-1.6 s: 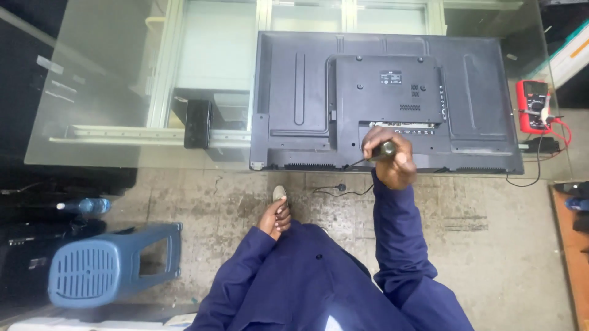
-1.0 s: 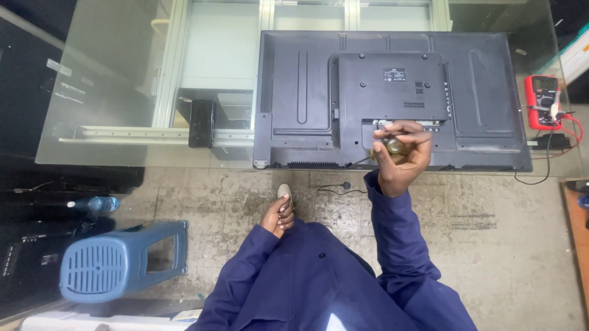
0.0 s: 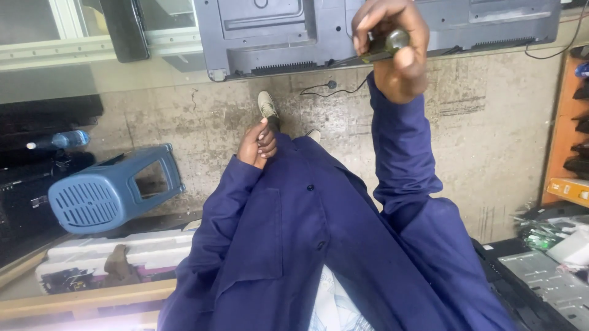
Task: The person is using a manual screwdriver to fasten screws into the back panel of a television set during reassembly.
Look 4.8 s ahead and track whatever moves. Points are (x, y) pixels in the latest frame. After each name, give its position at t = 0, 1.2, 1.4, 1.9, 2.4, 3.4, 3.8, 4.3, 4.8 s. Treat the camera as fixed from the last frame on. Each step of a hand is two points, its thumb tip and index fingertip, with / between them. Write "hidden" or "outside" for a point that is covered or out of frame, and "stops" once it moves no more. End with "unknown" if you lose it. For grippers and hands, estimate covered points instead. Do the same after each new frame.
long screwdriver with black and yellow handle: (377, 52) (379, 47) (370, 45) (372, 42) (372, 45) (377, 42) (372, 40) (368, 43) (363, 43)
right hand: (394, 47)/(370, 41) (381, 33)/(393, 16) (399, 31)/(381, 21) (396, 27)/(406, 13) (387, 22)/(407, 13) (410, 27)/(381, 20) (400, 26)/(377, 19) (403, 28)/(375, 19) (386, 31)/(366, 8)

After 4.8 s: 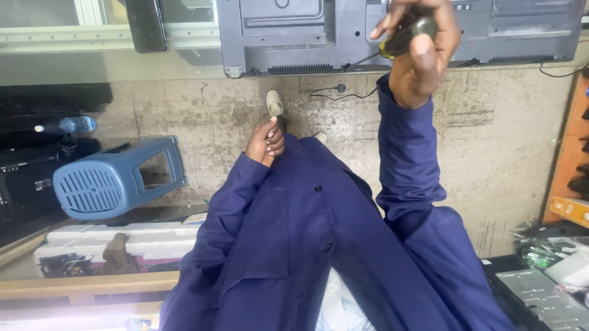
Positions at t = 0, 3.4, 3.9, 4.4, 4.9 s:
long screwdriver with black and yellow handle: (390, 48) hidden (512, 212) (552, 185) outside
left hand: (275, 117)/(269, 136) (349, 89)/(358, 88) (347, 86)/(353, 81) (354, 93)/(359, 93) (382, 95)/(388, 96)

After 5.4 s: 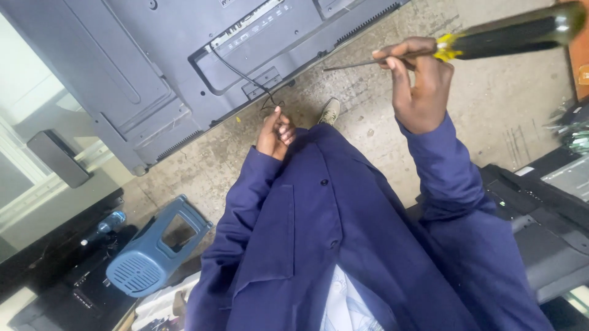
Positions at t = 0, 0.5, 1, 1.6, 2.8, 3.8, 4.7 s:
long screwdriver with black and yellow handle: (442, 49) (378, 26) (365, 27) (352, 41) (350, 58) (333, 49) (339, 63)
left hand: (278, 107)/(287, 121) (264, 115)/(262, 135) (261, 114)/(259, 135) (262, 113)/(260, 132) (331, 51)/(328, 49) (265, 119)/(260, 140) (258, 125)/(254, 146)
right hand: (394, 55)/(394, 55) (355, 36)/(354, 38) (348, 36)/(346, 34) (328, 45)/(342, 42) (380, 71)/(335, 30) (354, 44)/(360, 19) (353, 48)/(380, 26)

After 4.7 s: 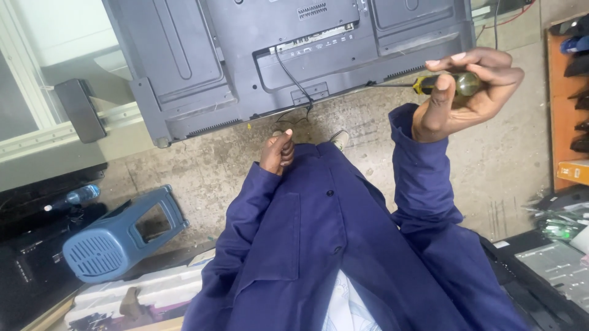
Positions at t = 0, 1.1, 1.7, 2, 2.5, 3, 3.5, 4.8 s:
long screwdriver with black and yellow handle: (421, 85) (418, 81) (423, 77) (420, 81) (419, 77) (418, 79) (416, 79) (429, 64)
left hand: (289, 130)/(278, 149) (290, 131)/(278, 150) (290, 132)/(278, 151) (290, 132)/(278, 151) (292, 132)/(279, 151) (293, 131)/(281, 150) (291, 129)/(284, 150) (296, 128)/(295, 142)
right hand: (444, 75)/(466, 65) (450, 88)/(418, 73) (443, 74)/(448, 54) (458, 84)/(416, 76) (454, 79)/(424, 73) (447, 81)/(419, 78) (451, 80)/(426, 73) (464, 62)/(408, 55)

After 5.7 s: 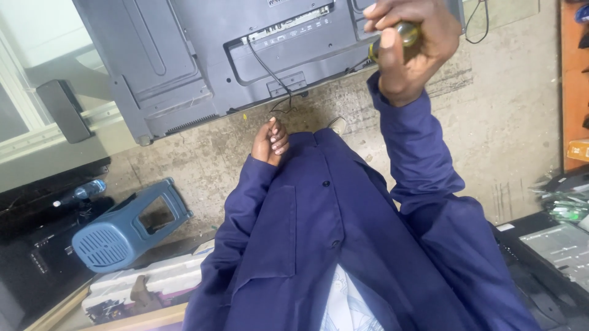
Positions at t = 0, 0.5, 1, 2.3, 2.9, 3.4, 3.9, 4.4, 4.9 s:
long screwdriver with black and yellow handle: (377, 51) (374, 47) (374, 40) (505, 125) (542, 111) (550, 94) (540, 66) (525, 63) (564, 47)
handful of small dark screws: hidden hidden hidden (301, 120) (331, 113) (332, 89) hidden hidden hidden
left hand: (274, 118)/(273, 133) (274, 120)/(272, 134) (270, 122)/(269, 136) (286, 97)/(317, 83) (314, 88)/(351, 75) (320, 59)/(359, 52) (329, 59)/(338, 58) (322, 61)/(325, 56) (340, 51)/(343, 52)
right hand: (391, 25)/(379, 23) (378, 25)/(376, 20) (389, 18)/outside (482, 119)/(496, 119) (494, 104)/(507, 107) (500, 87)/(515, 90) (494, 58)/(508, 61) (474, 56)/(489, 59) (501, 36)/(507, 46)

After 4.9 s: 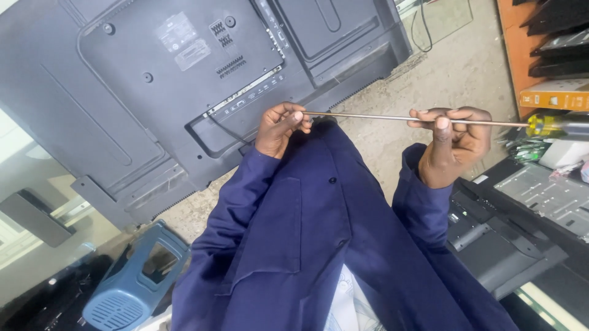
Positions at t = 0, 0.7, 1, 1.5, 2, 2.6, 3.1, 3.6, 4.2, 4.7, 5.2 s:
long screwdriver with black and yellow handle: (497, 123) outside outside (568, 3) (545, 17) outside outside (516, 9) (486, 16) (492, 10) (491, 6)
left hand: (301, 114)/(304, 112) (334, 73)/(349, 83) (370, 86)/(347, 101) (377, 90)/(353, 101) (380, 87)/(357, 102) (378, 90)/(356, 101) (377, 90)/(355, 100) (377, 89)/(354, 100) stops
right hand: (443, 115)/(450, 116) (544, 30)/(550, 35) (537, 2)/(537, 6) outside/(512, 1) (481, 15)/(478, 21) outside outside (468, 5)/(472, 7) (437, 4)/(461, 22) outside/(465, 23) outside/(465, 20)

